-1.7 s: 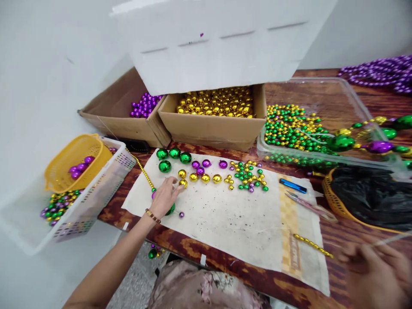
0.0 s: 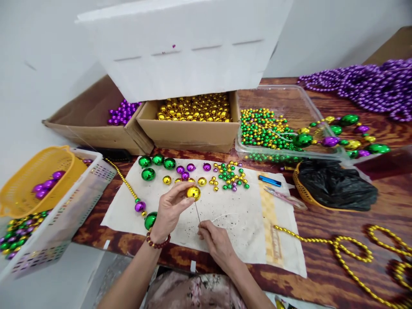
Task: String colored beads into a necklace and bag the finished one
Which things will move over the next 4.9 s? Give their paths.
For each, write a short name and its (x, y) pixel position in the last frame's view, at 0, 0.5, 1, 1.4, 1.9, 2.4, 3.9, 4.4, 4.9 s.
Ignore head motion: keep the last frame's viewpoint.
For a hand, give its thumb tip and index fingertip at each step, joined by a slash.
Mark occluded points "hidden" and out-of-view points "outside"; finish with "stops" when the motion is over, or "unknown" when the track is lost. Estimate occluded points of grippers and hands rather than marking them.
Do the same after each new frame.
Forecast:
large gold bead: (193, 194) (201, 203) (225, 221) (227, 222) (222, 217) (209, 218) (205, 218) (202, 218) (199, 220)
thin beading needle: (198, 214) (212, 211) (227, 208) (227, 208) (218, 203) (204, 206) (198, 202) (196, 204) (194, 204)
small green bead: hidden hidden hidden hidden (216, 182) (196, 186) (202, 210) (200, 211) (197, 212)
large purple bead: (185, 176) (185, 176) (185, 176) (185, 176) (185, 176) (185, 176) (185, 173) (185, 184) (185, 187)
left hand: (193, 199)/(193, 185) (202, 211)/(203, 197) (217, 191)/(220, 188) (226, 190)/(226, 186) (217, 181)/(218, 180) (196, 186)/(198, 182) (188, 176)/(185, 172) (190, 189)/(187, 179) (185, 191)/(184, 180)
right hand: (203, 228)/(198, 232) (202, 219)/(198, 222) (226, 229)/(221, 237) (230, 231)/(224, 238) (227, 229)/(222, 231) (217, 231)/(210, 232) (210, 226)/(206, 232) (206, 224)/(203, 229) (202, 227)/(198, 231)

